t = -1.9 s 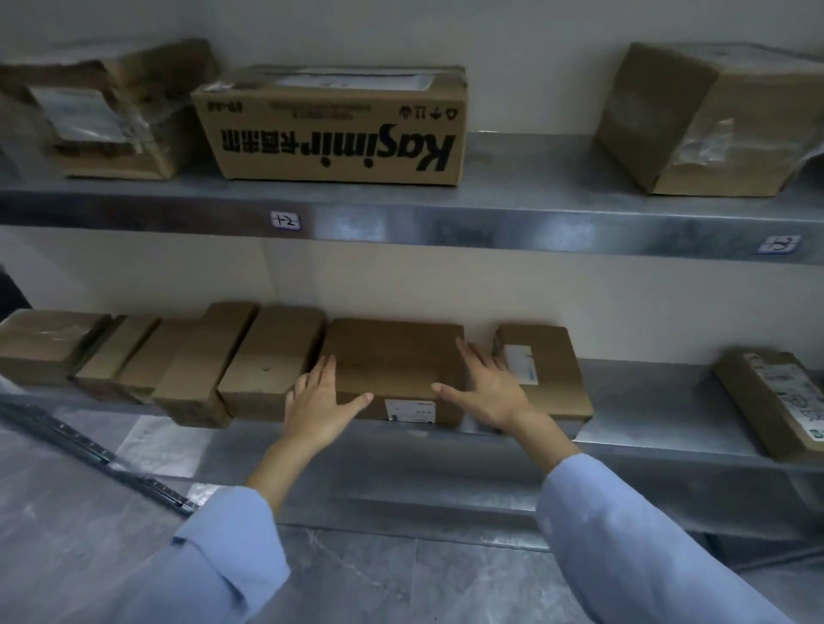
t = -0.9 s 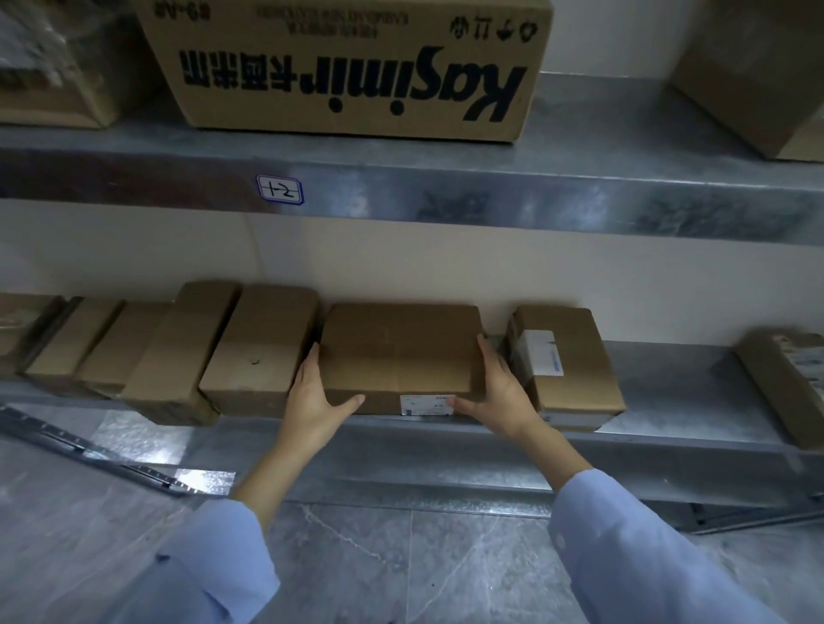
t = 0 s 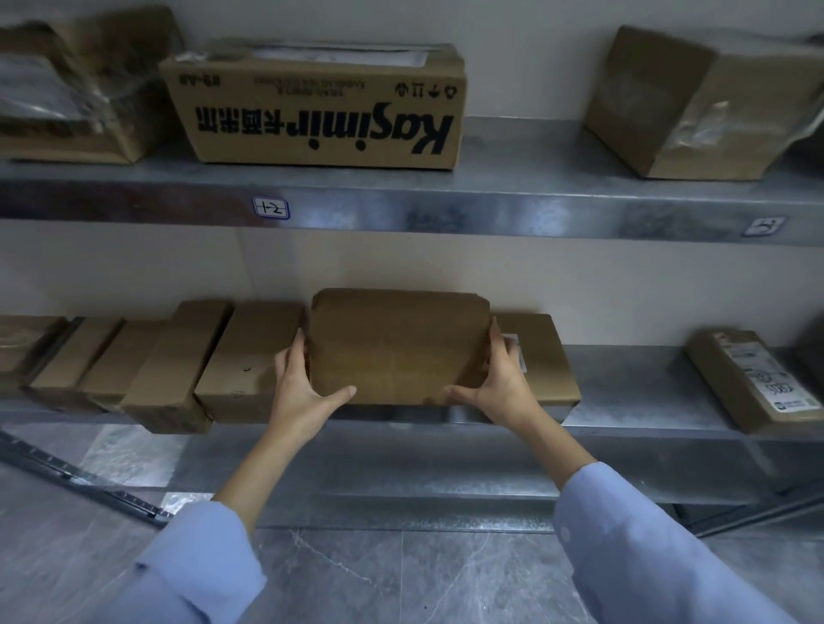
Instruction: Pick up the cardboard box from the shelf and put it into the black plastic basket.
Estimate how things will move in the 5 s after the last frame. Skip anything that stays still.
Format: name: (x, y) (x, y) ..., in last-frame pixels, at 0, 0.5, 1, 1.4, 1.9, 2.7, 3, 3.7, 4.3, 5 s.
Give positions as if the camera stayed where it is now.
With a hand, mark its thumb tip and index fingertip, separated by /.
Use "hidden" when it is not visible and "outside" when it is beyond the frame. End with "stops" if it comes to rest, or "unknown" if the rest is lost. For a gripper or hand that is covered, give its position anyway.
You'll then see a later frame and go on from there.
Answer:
wide cardboard box with red sticker: (399, 346) (405, 343) (405, 353) (401, 340) (394, 336) (417, 327) (510, 325) outside hidden hidden
left hand: (355, 389)/(302, 330) (354, 388)/(310, 337) (350, 387)/(312, 335) (349, 386)/(294, 323) (348, 393)/(306, 332) (367, 380)/(328, 305) (437, 367)/(413, 283) (807, 551)/(807, 415) outside unknown
right hand: (441, 390)/(490, 315) (451, 377)/(489, 336) (452, 378)/(489, 332) (448, 380)/(491, 328) (443, 395)/(478, 337) (463, 393)/(506, 315) (540, 402)/(597, 324) outside unknown

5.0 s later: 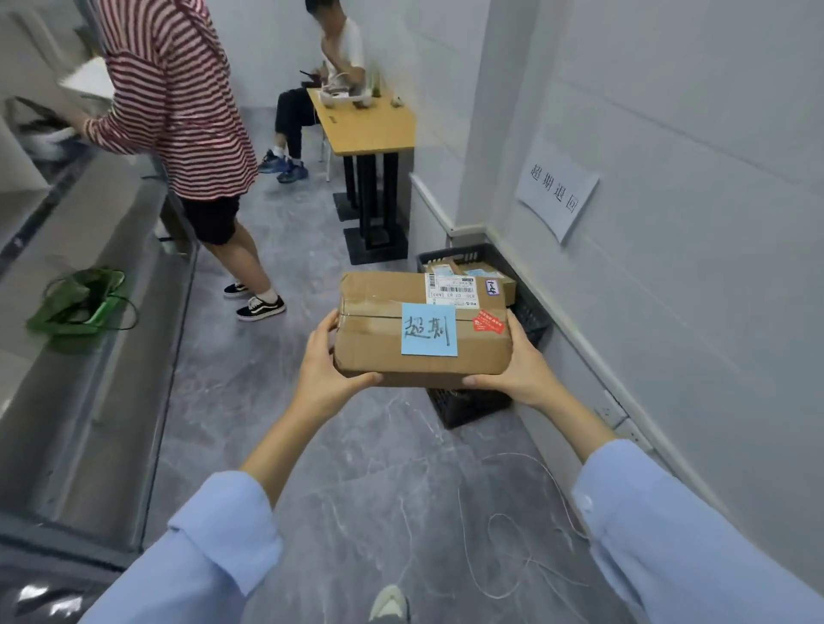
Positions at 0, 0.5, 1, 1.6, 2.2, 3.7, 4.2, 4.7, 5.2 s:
wide cardboard box with red sticker: (424, 328) (452, 254) (480, 247) (501, 266) (494, 293) (461, 216) hidden hidden hidden
left hand: (384, 374)/(339, 308) (424, 295)/(392, 250) (454, 287)/(428, 259) (477, 298)/(458, 278) (454, 291)/(438, 275) (254, 269)/(209, 259) outside unknown
right hand: (461, 382)/(491, 307) (470, 304)/(502, 258) (493, 287)/(505, 262) (517, 300)/(527, 276) (514, 315)/(520, 289) (289, 258)/(265, 236) outside unknown

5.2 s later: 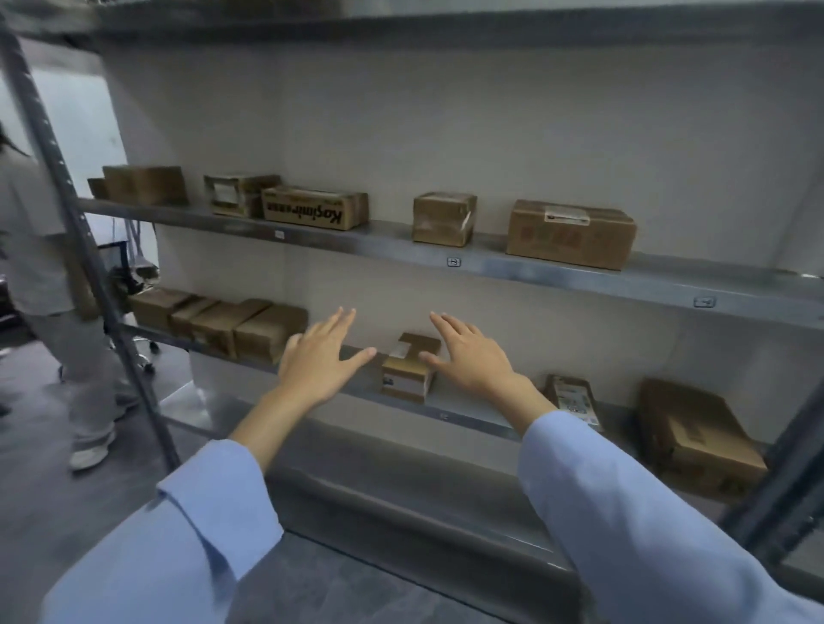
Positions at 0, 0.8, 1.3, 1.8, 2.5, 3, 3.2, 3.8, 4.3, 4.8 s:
small cardboard box with white label: (270, 333) (270, 333) (270, 333) (270, 333) (281, 332) (291, 335) (290, 334) (288, 322) (288, 317) (285, 313)
left hand: (373, 344)/(352, 303) (266, 304)/(251, 281) (257, 302)/(254, 283) (256, 329)/(256, 308) (260, 339)/(259, 318) (272, 342)/(271, 318) (269, 342)/(270, 319) (270, 334)/(270, 310) (268, 333)/(269, 305) (265, 331)/(264, 307)
right hand: (422, 350)/(432, 307) (306, 293)/(316, 268) (286, 299)/(304, 281) (267, 329)/(292, 313) (268, 343)/(294, 321) (277, 346)/(307, 323) (275, 347)/(302, 324) (272, 332)/(304, 309) stops

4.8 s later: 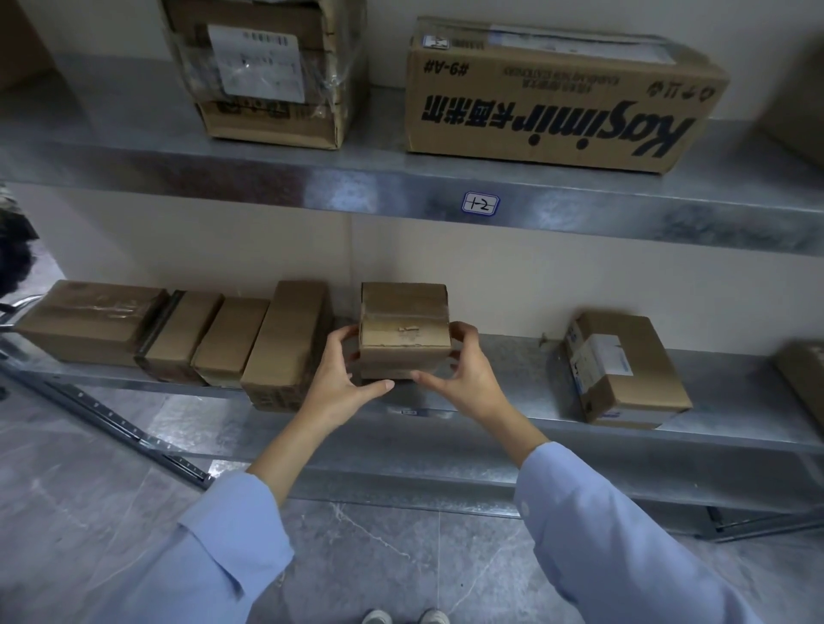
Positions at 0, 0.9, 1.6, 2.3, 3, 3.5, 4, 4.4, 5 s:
small cardboard box with white label: (404, 329) (401, 337) (406, 337) (412, 347) stops
narrow cardboard box with blue note: (286, 344) (286, 344) (286, 344) (286, 344) (286, 344) (286, 344) (277, 336) (280, 337) (279, 324)
left hand: (393, 382)/(358, 325) (396, 385)/(355, 335) (396, 390)/(365, 341) (402, 392)/(372, 343) (363, 343)/(341, 305) (293, 368)/(259, 324) (271, 391)/(253, 330) (276, 388)/(258, 323) (275, 384)/(255, 310)
right hand: (408, 373)/(444, 324) (404, 375)/(444, 332) (416, 390)/(447, 338) (416, 397)/(449, 336) (427, 329)/(439, 297) (346, 352)/(360, 307) (269, 397)/(311, 329) (277, 397)/(318, 327) (275, 390)/(316, 322)

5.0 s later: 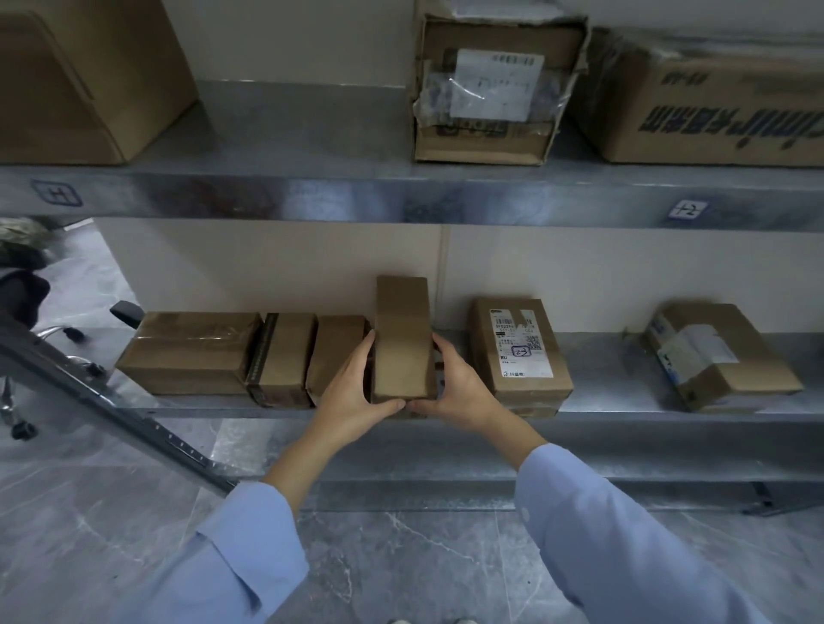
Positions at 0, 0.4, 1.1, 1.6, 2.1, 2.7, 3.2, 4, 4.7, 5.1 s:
narrow cardboard box with blue note: (403, 340) (406, 338) (417, 331) (422, 324) (427, 332) (427, 326) (435, 328) (424, 339) (412, 323) (447, 323)
left hand: (408, 401)/(373, 327) (403, 391)/(370, 325) (415, 374)/(378, 312) (417, 374)/(392, 319) (426, 385)/(399, 340) (422, 392)/(391, 328) (410, 388)/(401, 325) (378, 335)/(350, 286) (359, 341)/(336, 299) (369, 351)/(363, 312)
right hand: (405, 407)/(429, 334) (398, 407)/(440, 322) (408, 380)/(446, 307) (418, 374)/(454, 308) (426, 383)/(454, 328) (420, 395)/(446, 318) (438, 390)/(458, 320) (476, 388)/(482, 336) (500, 338)/(500, 309) (490, 357)/(524, 310)

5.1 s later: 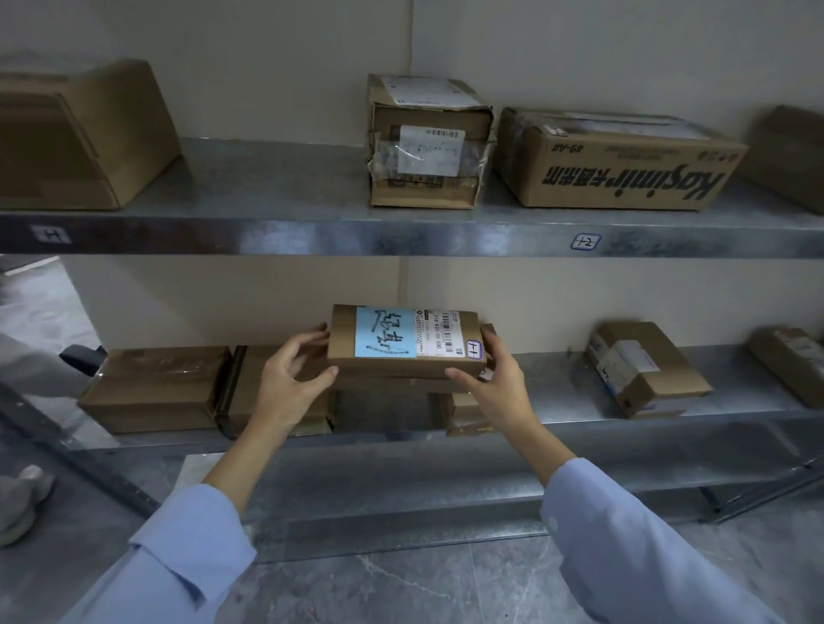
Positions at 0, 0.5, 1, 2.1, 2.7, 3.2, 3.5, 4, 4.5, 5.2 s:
narrow cardboard box with blue note: (406, 342) (457, 373) (651, 434) outside hidden hidden hidden hidden hidden outside
left hand: (337, 372)/(330, 336) (386, 405)/(383, 329) (579, 482)/(577, 396) outside unknown
right hand: (446, 373)/(474, 330) (507, 404)/(527, 357) (707, 470)/(749, 437) unknown

